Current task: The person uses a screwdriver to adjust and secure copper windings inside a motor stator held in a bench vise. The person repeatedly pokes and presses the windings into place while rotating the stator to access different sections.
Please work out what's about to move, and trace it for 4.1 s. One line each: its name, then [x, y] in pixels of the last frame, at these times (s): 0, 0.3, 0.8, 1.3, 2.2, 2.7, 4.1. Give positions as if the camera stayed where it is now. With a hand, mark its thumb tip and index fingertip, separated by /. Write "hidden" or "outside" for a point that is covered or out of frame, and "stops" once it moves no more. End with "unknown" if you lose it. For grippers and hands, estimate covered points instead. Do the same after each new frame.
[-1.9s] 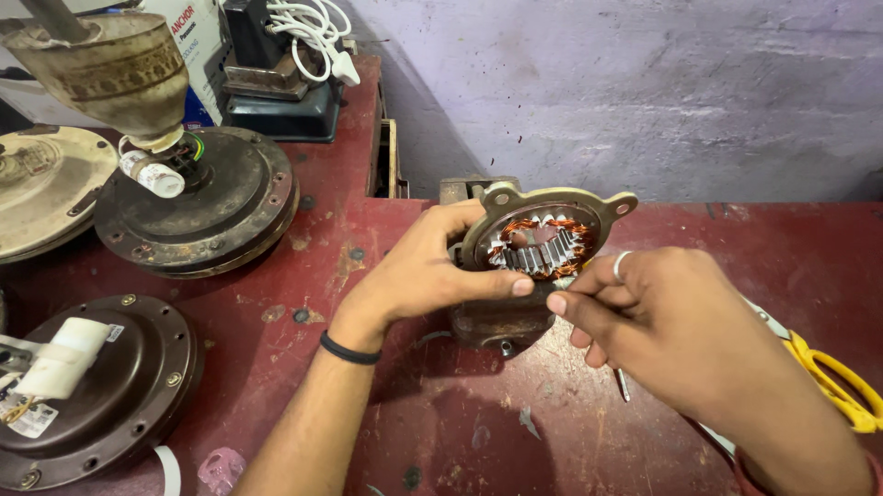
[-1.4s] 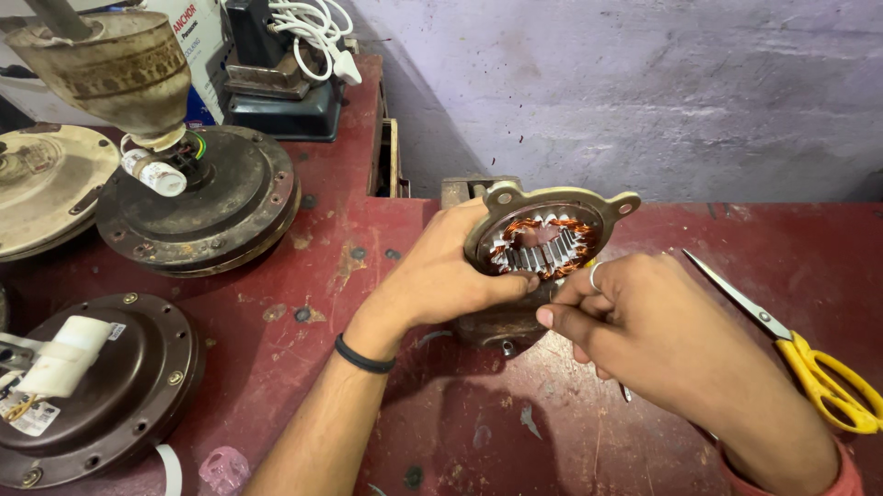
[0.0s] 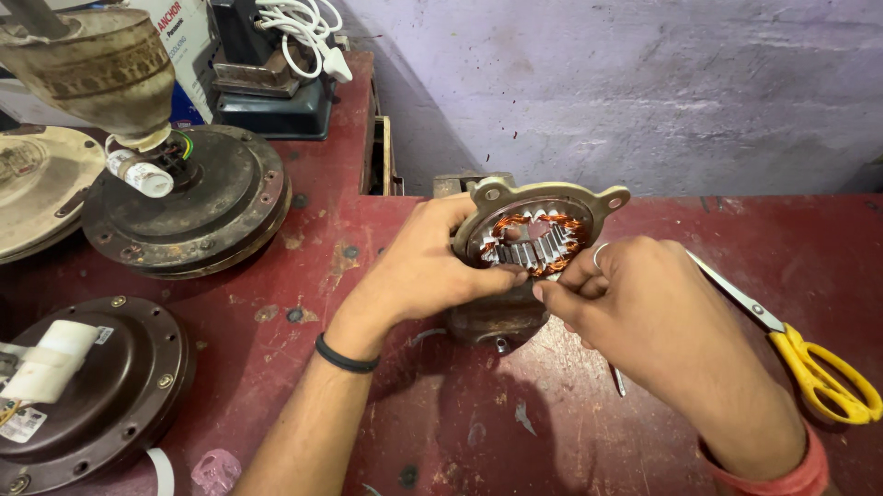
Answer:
left hand: [515, 279]/[513, 241] [515, 282]/[508, 245] [522, 270]/[523, 226] [512, 281]/[498, 244] [511, 277]/[512, 233] [512, 277]/[517, 240] [521, 277]/[526, 228]
right hand: [552, 300]/[573, 307] [549, 312]/[565, 298] [548, 313]/[567, 308] [547, 326]/[551, 320] [569, 311]/[578, 305] [550, 310]/[565, 306] [558, 290]/[623, 309]

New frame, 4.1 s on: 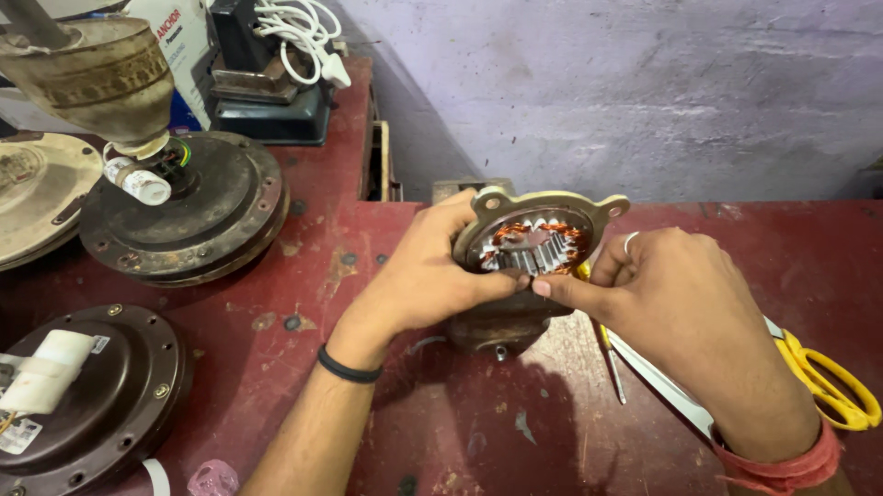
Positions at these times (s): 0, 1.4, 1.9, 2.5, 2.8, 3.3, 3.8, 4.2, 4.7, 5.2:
left hand: [519, 284]/[525, 234] [517, 288]/[528, 229] [522, 279]/[520, 214] [529, 282]/[520, 227] [528, 291]/[527, 250] [538, 292]/[523, 253] [537, 293]/[522, 256] [537, 296]/[526, 267] [536, 295]/[523, 263] [539, 296]/[524, 256]
right hand: [557, 296]/[622, 314] [534, 283]/[540, 209] [534, 276]/[536, 209] [536, 275]/[551, 209] [545, 288]/[572, 229] [570, 327]/[575, 328] outside/[574, 495] [570, 368]/[574, 357] [552, 370]/[547, 354] [540, 461]/[542, 435]

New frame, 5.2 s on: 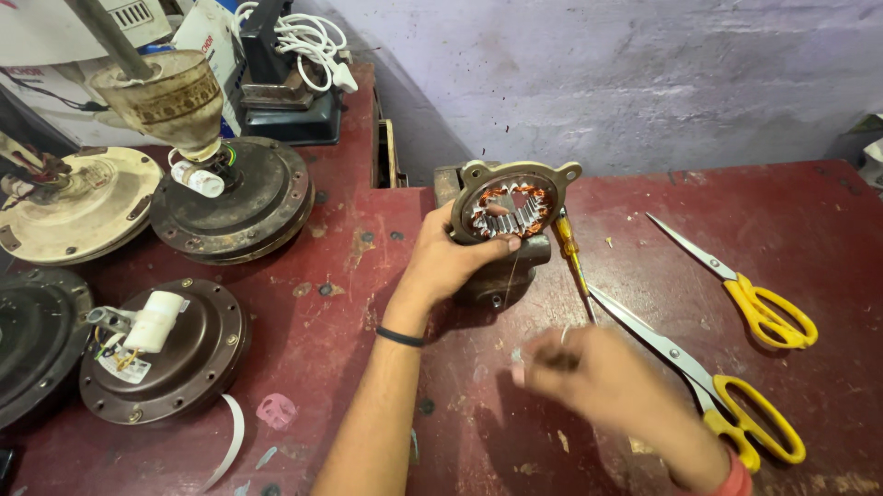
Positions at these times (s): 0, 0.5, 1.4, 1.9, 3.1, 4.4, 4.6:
left hand: [516, 245]/[504, 216] [513, 236]/[495, 172] [516, 246]/[502, 193] [516, 240]/[505, 195] stops
right hand: [521, 371]/[525, 356] [504, 297]/[507, 301] [512, 381]/[511, 373] [527, 212]/[571, 167] [528, 215]/[577, 157] [531, 233]/[528, 161] [534, 234]/[525, 169]

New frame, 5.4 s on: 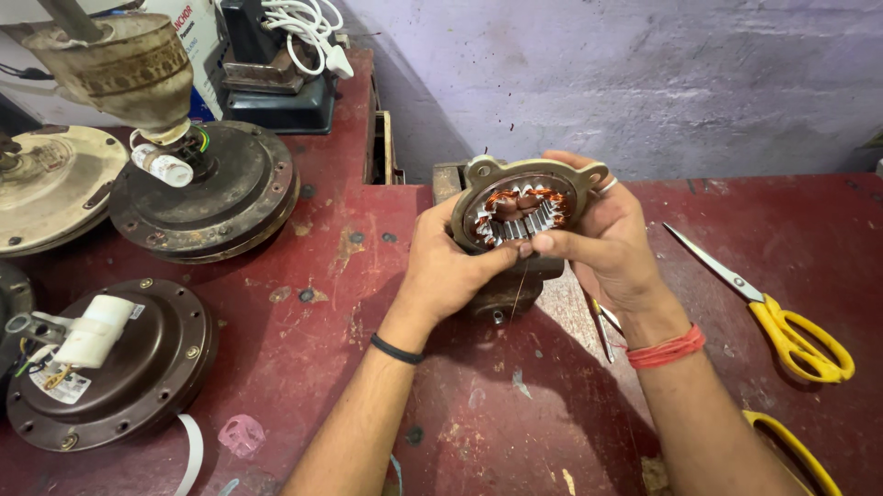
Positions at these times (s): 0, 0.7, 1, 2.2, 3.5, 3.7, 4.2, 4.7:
left hand: [525, 250]/[517, 202] [527, 251]/[515, 197] [528, 251]/[516, 206] [529, 256]/[517, 214] [524, 252]/[514, 198] [524, 248]/[509, 180] [535, 249]/[517, 187] [528, 250]/[516, 198]
right hand: [543, 241]/[552, 164] [569, 282]/[581, 211] [524, 479]/[510, 413] outside/[716, 416] [525, 271]/[550, 270] [546, 277]/[559, 274] [554, 309]/[547, 304] [555, 283]/[538, 274]

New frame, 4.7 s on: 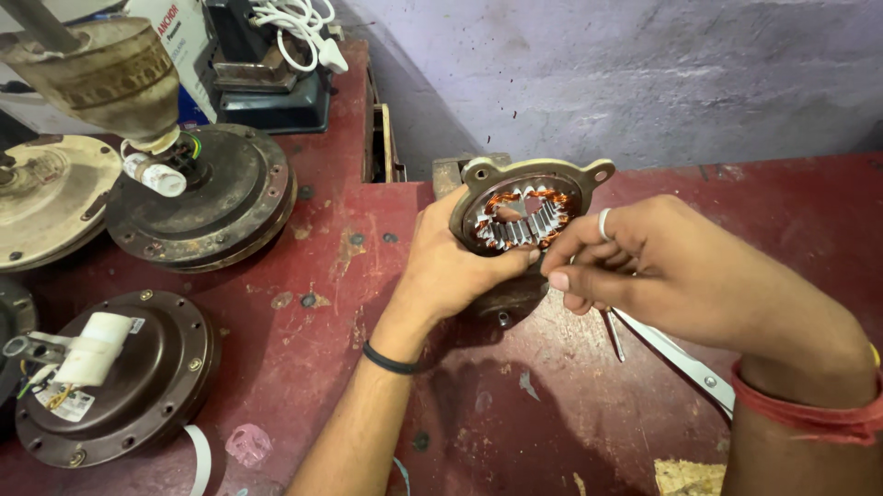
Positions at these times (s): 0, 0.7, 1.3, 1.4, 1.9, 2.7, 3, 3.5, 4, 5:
left hand: [534, 254]/[520, 199] [486, 250]/[509, 194] [471, 245]/[509, 181] [471, 241]/[513, 202] [468, 234]/[510, 216] [448, 229]/[495, 208] [458, 257]/[507, 213] [445, 213]/[497, 207] [440, 210]/[498, 208] [500, 265]/[512, 204]
right hand: [563, 289]/[546, 280] [546, 232]/[544, 212] [533, 207]/[546, 203] [528, 213]/[540, 213] [529, 217]/[540, 216] [510, 253]/[513, 230] [523, 257]/[521, 236] [516, 257]/[517, 233] [519, 253]/[518, 229] [526, 266]/[528, 247]

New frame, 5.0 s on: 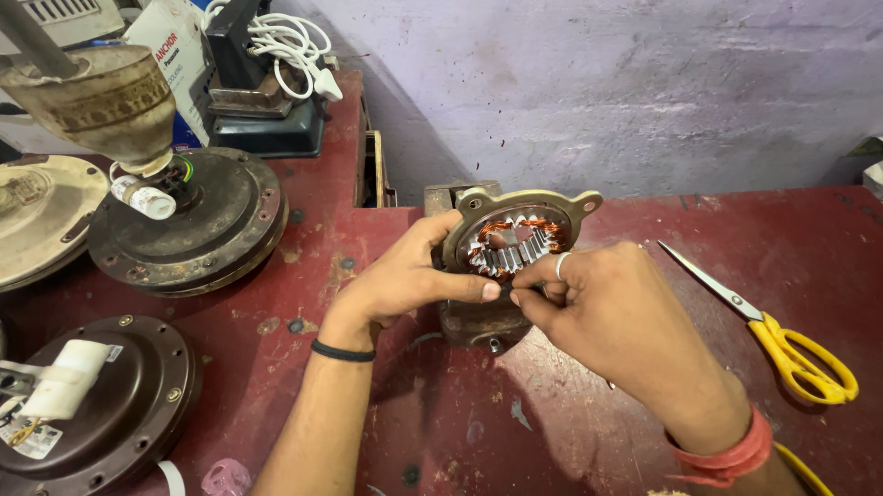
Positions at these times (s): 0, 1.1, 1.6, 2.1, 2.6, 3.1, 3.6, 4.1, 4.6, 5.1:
left hand: [492, 296]/[503, 234] [473, 293]/[490, 258] [510, 290]/[508, 246] [512, 289]/[510, 243] [487, 290]/[496, 252] [445, 248]/[492, 241] [438, 251]/[492, 239] [480, 297]/[504, 247] [505, 287]/[507, 244] [506, 287]/[500, 243]
right hand: [518, 297]/[519, 278] [533, 307]/[540, 307] [533, 307]/[551, 316] [537, 304]/[549, 314] [529, 309]/[552, 293] [506, 277]/[510, 263] [513, 286]/[515, 268] [511, 293]/[515, 275] [532, 299]/[549, 296] [522, 298]/[529, 295]

